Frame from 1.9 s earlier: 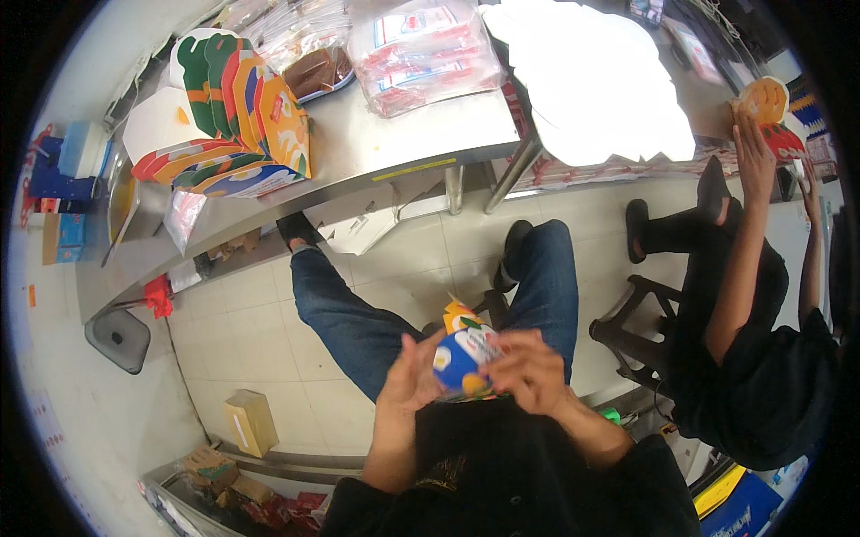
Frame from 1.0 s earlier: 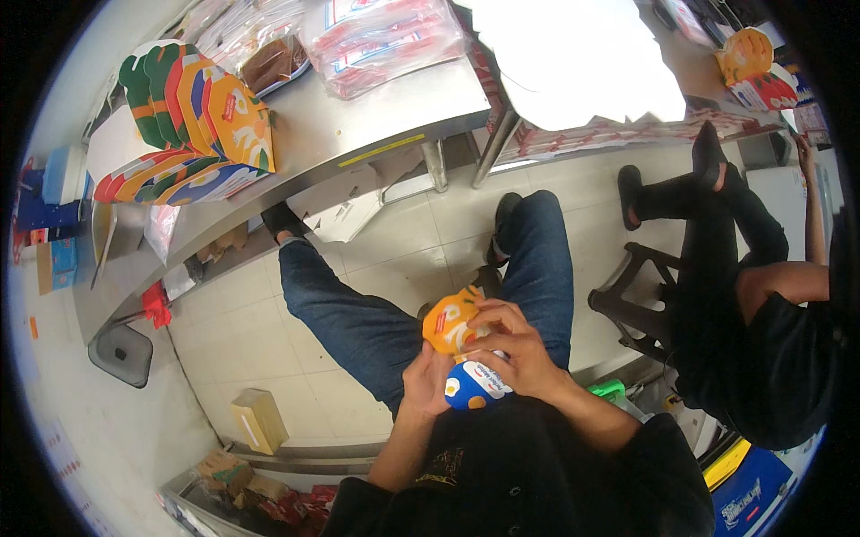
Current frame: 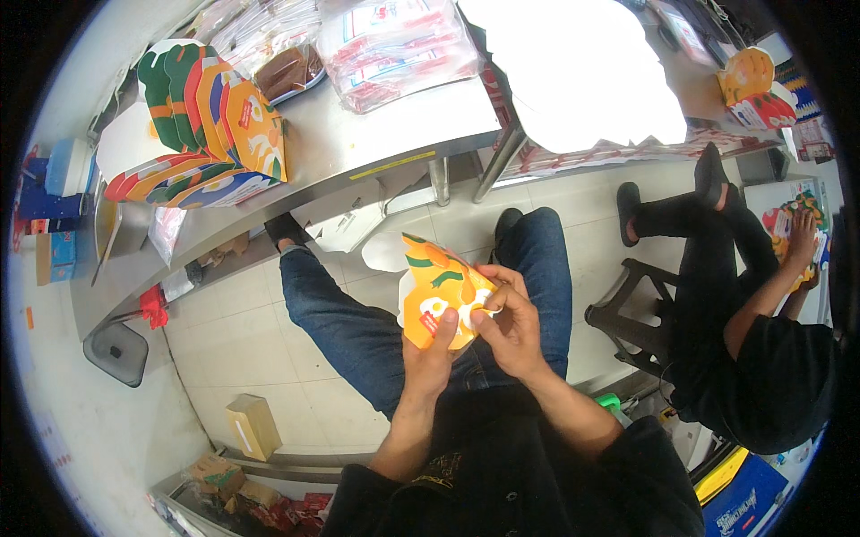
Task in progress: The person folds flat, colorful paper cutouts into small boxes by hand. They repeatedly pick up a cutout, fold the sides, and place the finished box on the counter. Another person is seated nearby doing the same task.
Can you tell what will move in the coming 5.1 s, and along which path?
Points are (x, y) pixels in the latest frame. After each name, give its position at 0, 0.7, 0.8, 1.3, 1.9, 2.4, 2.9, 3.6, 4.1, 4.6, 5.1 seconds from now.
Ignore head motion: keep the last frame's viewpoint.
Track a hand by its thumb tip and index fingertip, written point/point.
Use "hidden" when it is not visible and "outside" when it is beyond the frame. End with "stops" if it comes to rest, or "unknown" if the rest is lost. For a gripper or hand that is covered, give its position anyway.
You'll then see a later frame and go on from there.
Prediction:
colorful paper box: (443, 293) (440, 304) (440, 303) (445, 307) (441, 306) (443, 312) (449, 352) (460, 349) (457, 354) stops
left hand: (447, 310)/(441, 288) (437, 319)/(438, 290) (438, 321)/(439, 290) (449, 316)/(452, 296) (439, 313)/(444, 289) (442, 326)/(444, 295) (454, 351)/(450, 317) (464, 389)/(471, 359) (451, 385)/(459, 354) (462, 373)/(467, 349) (465, 356)/(467, 339)
right hand: (472, 316)/(485, 313) (468, 318)/(484, 287) (471, 319)/(485, 287) (474, 321)/(485, 291) (471, 325)/(478, 279) (460, 323)/(469, 275) (475, 340)/(450, 306) (468, 348)/(455, 307) (456, 351)/(447, 319) (468, 346)/(466, 332) (488, 332)/(480, 330)

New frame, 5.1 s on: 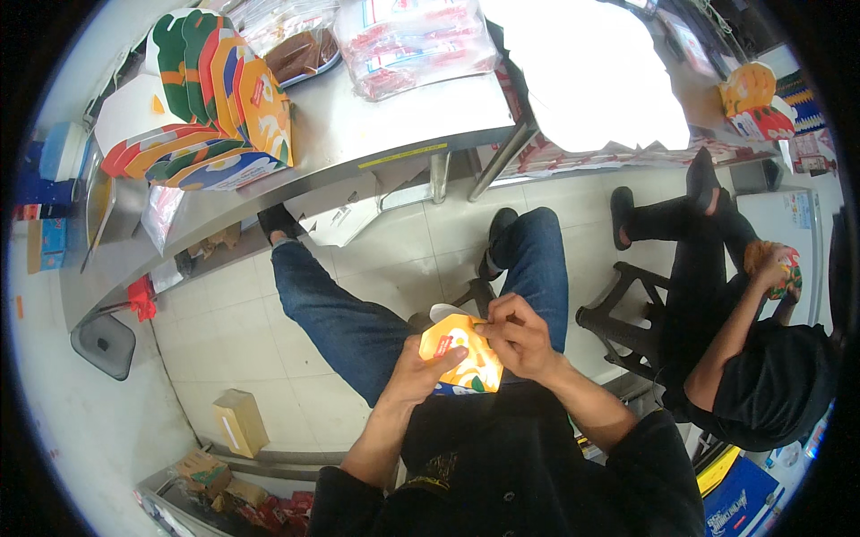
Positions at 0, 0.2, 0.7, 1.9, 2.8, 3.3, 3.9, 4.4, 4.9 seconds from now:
colorful paper box: (461, 353) (459, 355) (470, 372) (476, 312) (255, 198) (261, 53) (193, 68) (153, 107) (153, 107)
colorful paper box cutout: (591, 74) (591, 74) (591, 74) (591, 74) (591, 74) (591, 74) (591, 74) (591, 74) (583, 38)
left hand: (464, 352)/(466, 335) (463, 354)/(463, 337) (469, 368)/(474, 342) (491, 392)/(426, 275) (337, 365)/(98, 300) (316, 117)/(209, 161) (286, 126)/(207, 149) (592, 132)/(596, 73) (590, 111)/(588, 72)
right hand: (488, 328)/(481, 326) (489, 333)/(477, 329) (496, 363)/(481, 344) (491, 387)/(522, 241) (318, 361)/(171, 221) (228, 90)/(205, 82) (160, 147)/(152, 130) (514, 356)/(510, 349) (529, 343)/(554, 312)

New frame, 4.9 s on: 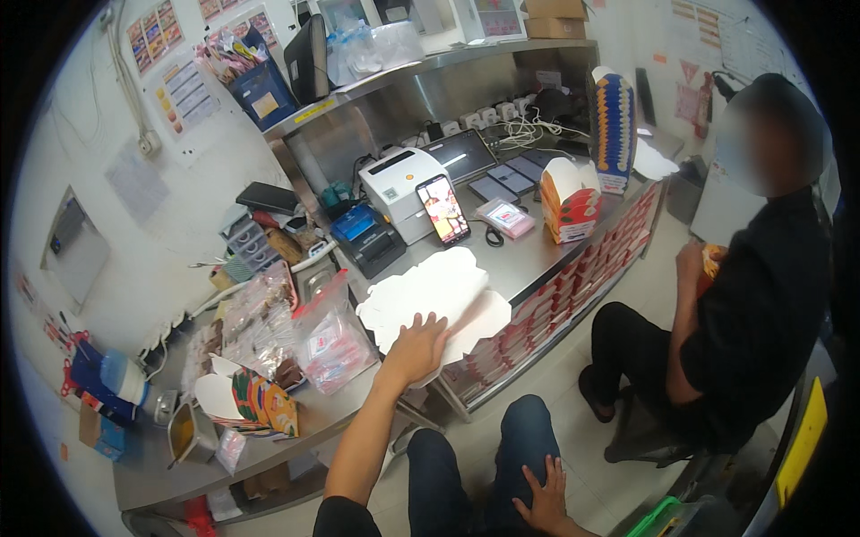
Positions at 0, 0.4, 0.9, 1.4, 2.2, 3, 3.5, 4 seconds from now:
colorful paper box cutout: (423, 298) (446, 299) (291, 378) (429, 443) (458, 467) (448, 483) (446, 496) (444, 500)
stack of flat white paper cutouts: (464, 320) (464, 320) (470, 327) (438, 325) stops
left hand: (448, 343)/(441, 315) (414, 365)/(421, 329) (319, 440)/(321, 432) (388, 490)/(387, 474) (422, 501)/(441, 463) (394, 492)/(441, 467) (444, 487)/(445, 468) (435, 484)/(441, 470)
right hand: (515, 502)/(521, 473) (521, 494)/(540, 456) (500, 370)/(509, 354) (546, 421)/(490, 411) (456, 451)/(470, 412) (447, 471)/(447, 462) (460, 463)/(457, 458) (461, 476)/(450, 470)

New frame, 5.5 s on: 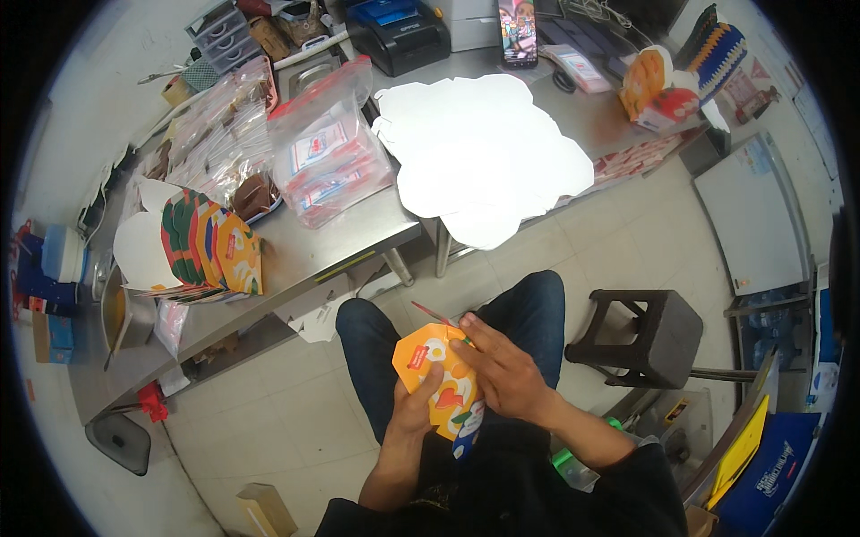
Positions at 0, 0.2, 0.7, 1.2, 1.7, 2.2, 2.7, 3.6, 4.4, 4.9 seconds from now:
colorful paper box cutout: (441, 384) (441, 382) (440, 389) (441, 368) (469, 358) (461, 369) (456, 389) (453, 332) (447, 356) (465, 377)
left hand: (437, 366)/(440, 341) (440, 371)/(440, 346) (447, 385)/(446, 359) (376, 376)/(438, 355) (450, 394)/(457, 361) (446, 403)/(454, 359) (438, 367)/(455, 363) (453, 348)/(457, 333) (471, 375)/(471, 357) (423, 429)/(454, 363)
right hand: (474, 363)/(459, 342) (475, 362)/(468, 343) (467, 362)/(470, 358) (477, 412)/(469, 404) (464, 380)/(472, 335) (457, 389)/(461, 358) (472, 395)/(466, 381) (476, 359)/(486, 361) (489, 347)/(473, 332) (476, 383)/(476, 329)

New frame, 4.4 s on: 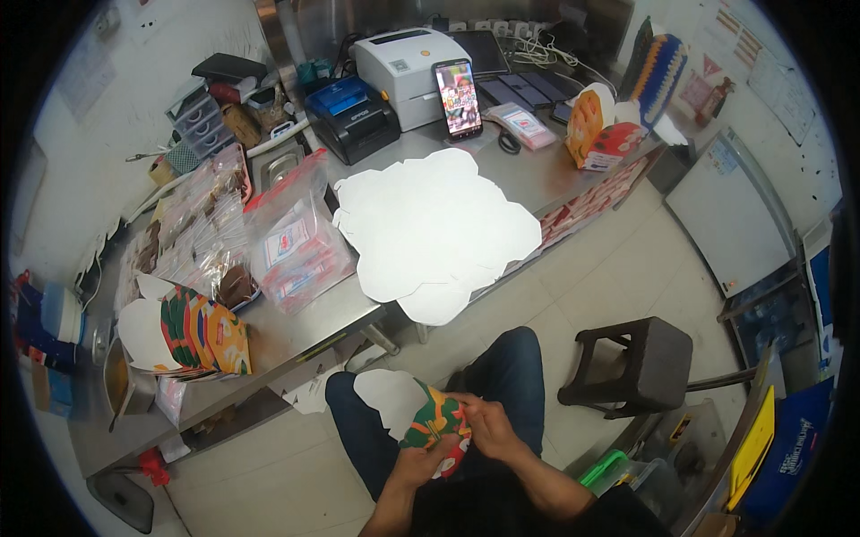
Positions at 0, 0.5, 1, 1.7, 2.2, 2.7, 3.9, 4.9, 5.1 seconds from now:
colorful paper box cutout: (423, 420) (440, 438) (446, 441) (464, 445) (457, 437) (448, 439) (432, 454) (437, 475) (436, 475)
left hand: (449, 435)/(448, 418) (406, 486)/(432, 426) (431, 459)/(436, 432) (436, 446)/(451, 426) (398, 456)/(449, 440) (453, 453)/(449, 434) (435, 461)/(432, 444) stops
right hand: (460, 409)/(445, 396) (449, 443)/(444, 394) (435, 461)/(431, 421) (456, 462)/(456, 450) (461, 462)/(461, 457) (464, 430)/(469, 422) (458, 441)/(458, 434) (463, 456)/(456, 449) (462, 459)/(454, 450)

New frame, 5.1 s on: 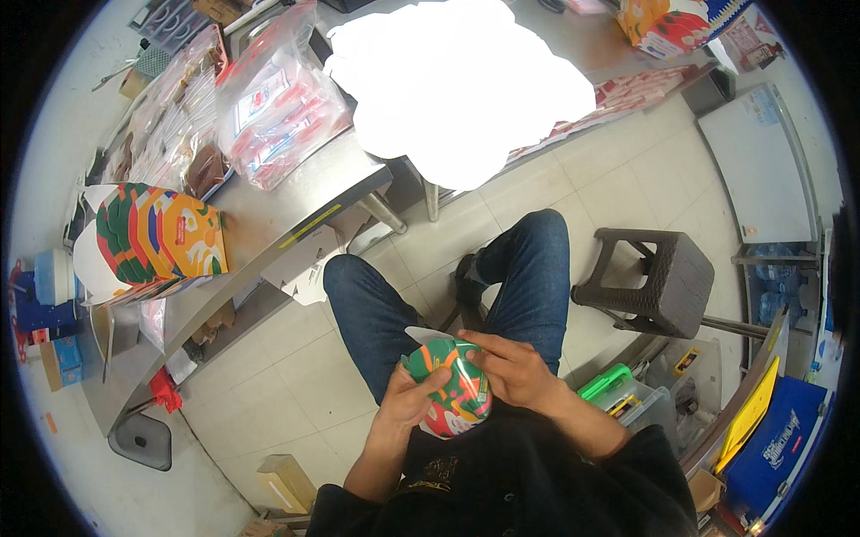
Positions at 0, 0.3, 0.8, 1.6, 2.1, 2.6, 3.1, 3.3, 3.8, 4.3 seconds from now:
colorful paper box cutout: (449, 384) (448, 397) (451, 400) (451, 434) (448, 447) (453, 370) (461, 383) (466, 382) (462, 330) (461, 326)
left hand: (445, 372)/(449, 351) (444, 385)/(446, 362) (456, 402)/(461, 379) (443, 451)/(446, 450) (413, 409)/(445, 395) (437, 401)/(444, 363) (447, 369)/(466, 360) (462, 380)/(469, 360) (467, 342)/(460, 314) (463, 341)/(460, 313)
right hand: (480, 366)/(471, 354) (487, 391)/(468, 371) (481, 384)/(471, 369) (468, 409)/(458, 353) (474, 413)/(416, 388) (456, 407)/(449, 362) (478, 411)/(473, 398) (489, 419)/(484, 407) (487, 346)/(502, 349) (469, 344)/(487, 290)

